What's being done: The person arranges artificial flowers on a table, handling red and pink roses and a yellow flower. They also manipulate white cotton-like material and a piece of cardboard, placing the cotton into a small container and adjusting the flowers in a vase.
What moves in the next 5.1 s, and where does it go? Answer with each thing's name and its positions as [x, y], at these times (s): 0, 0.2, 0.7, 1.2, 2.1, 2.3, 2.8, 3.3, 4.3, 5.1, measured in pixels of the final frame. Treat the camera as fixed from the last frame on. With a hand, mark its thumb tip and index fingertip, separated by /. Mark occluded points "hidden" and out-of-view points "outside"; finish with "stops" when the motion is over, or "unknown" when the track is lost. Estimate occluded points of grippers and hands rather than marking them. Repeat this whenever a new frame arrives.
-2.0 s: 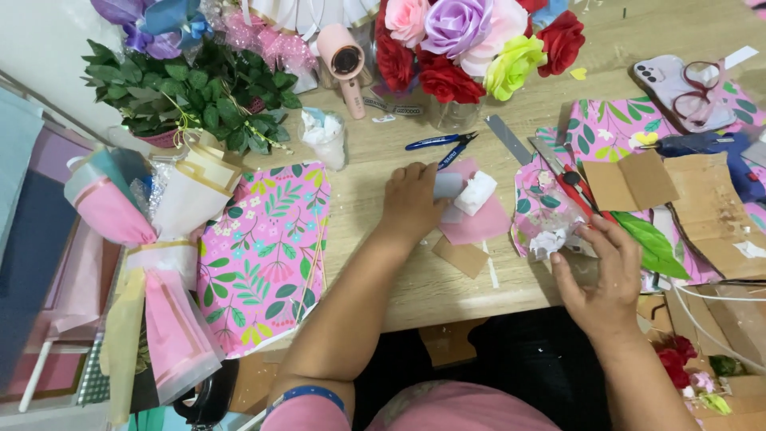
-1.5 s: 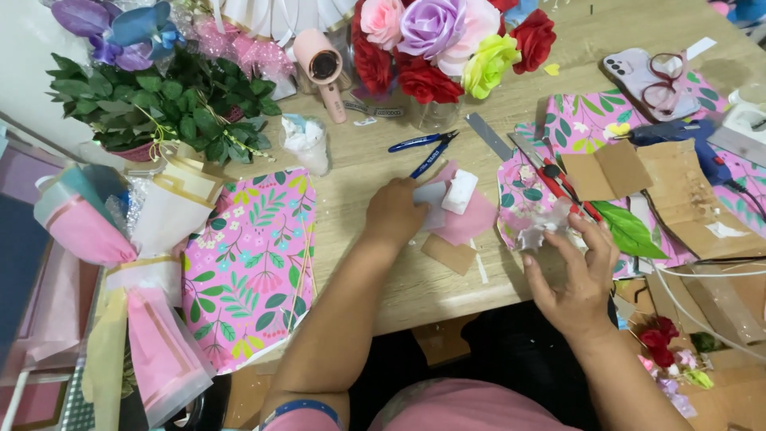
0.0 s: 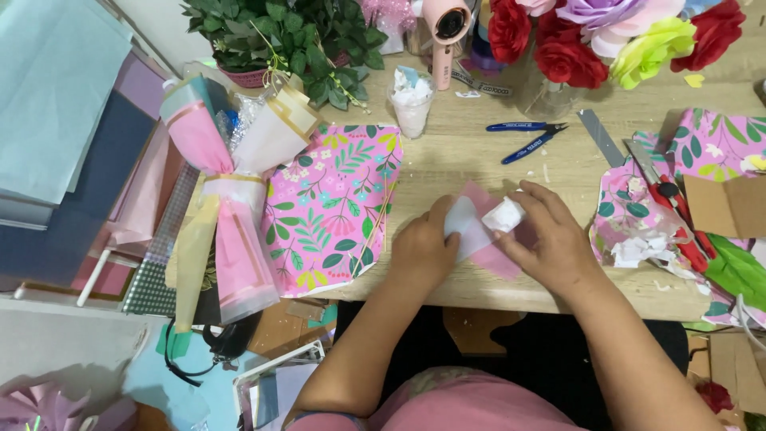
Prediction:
pink and pale blue paper pieces: [479, 232] [482, 222] [498, 233] [503, 246] [498, 240] [479, 228] [490, 245] [494, 245] [504, 234] [495, 227]
small white foam block: [503, 217] [490, 236] [501, 229] [500, 234] [489, 222] [467, 213] [481, 232] [493, 240] hidden [478, 233]
small brown cardboard square: hidden hidden hidden hidden [532, 247] [523, 247] [534, 245] [499, 261] hidden hidden
left hand: [454, 236]/[447, 201] [463, 230]/[457, 194] [496, 254]/[494, 216] [490, 249]/[493, 217] [474, 228]/[482, 202] [456, 220]/[460, 194] [475, 244]/[466, 205] [484, 252]/[489, 218] [491, 262]/[504, 237] [490, 262]/[490, 227]
right hand: [494, 236]/[507, 194] [484, 255]/[491, 222] [491, 264]/[496, 228] [515, 274]/[517, 246] [517, 265]/[541, 235] [517, 269]/[538, 233] [532, 252]/[546, 224] [509, 264]/[504, 244] [536, 315]/[540, 296] [731, 423]/[753, 411]

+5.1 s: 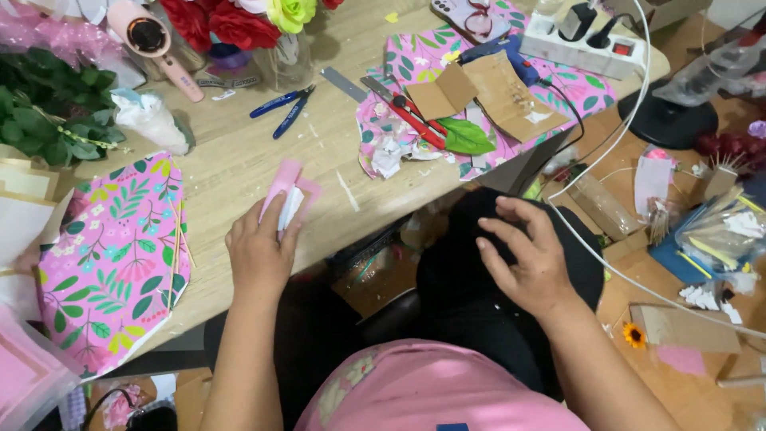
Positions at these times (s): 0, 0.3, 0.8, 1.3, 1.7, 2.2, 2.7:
pink and pale blue paper pieces: [287, 194] [294, 167] [449, 82] [449, 100] [462, 95] [461, 92] [436, 92]
small white foam block: [291, 208] [347, 163] [449, 81] [435, 107] [445, 100] [440, 96] hidden
left hand: [301, 226]/[283, 196] [295, 198]/[298, 172] [436, 93]/[449, 61] [419, 106]/[448, 83] [409, 98]/[458, 61] [414, 92]/[452, 70] [412, 85]/[437, 89]
right hand: [482, 238]/[483, 221] [479, 241]/[476, 226] [462, 240]/[457, 227] [464, 244]/[459, 231] [455, 235]/[450, 223] [444, 141]/[455, 113] [439, 117]/[443, 90]

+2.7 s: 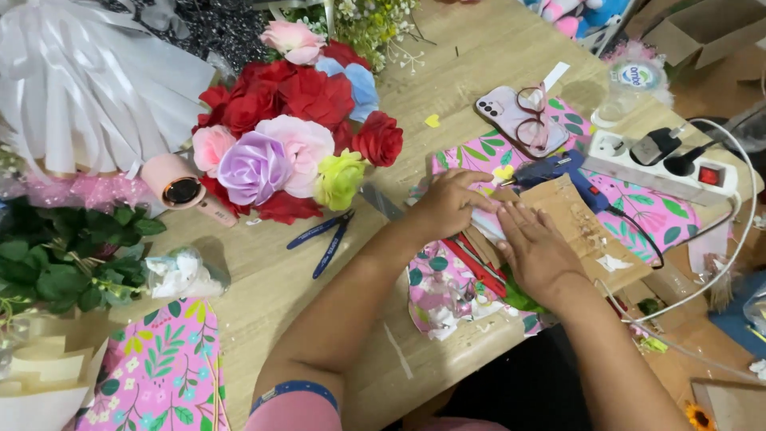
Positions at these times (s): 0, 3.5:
pink and pale blue paper pieces: [493, 215] [467, 237]
left hand: [466, 206]/[494, 212] [457, 7]/outside
right hand: [499, 245]/[501, 212] [459, 257]/[486, 229]

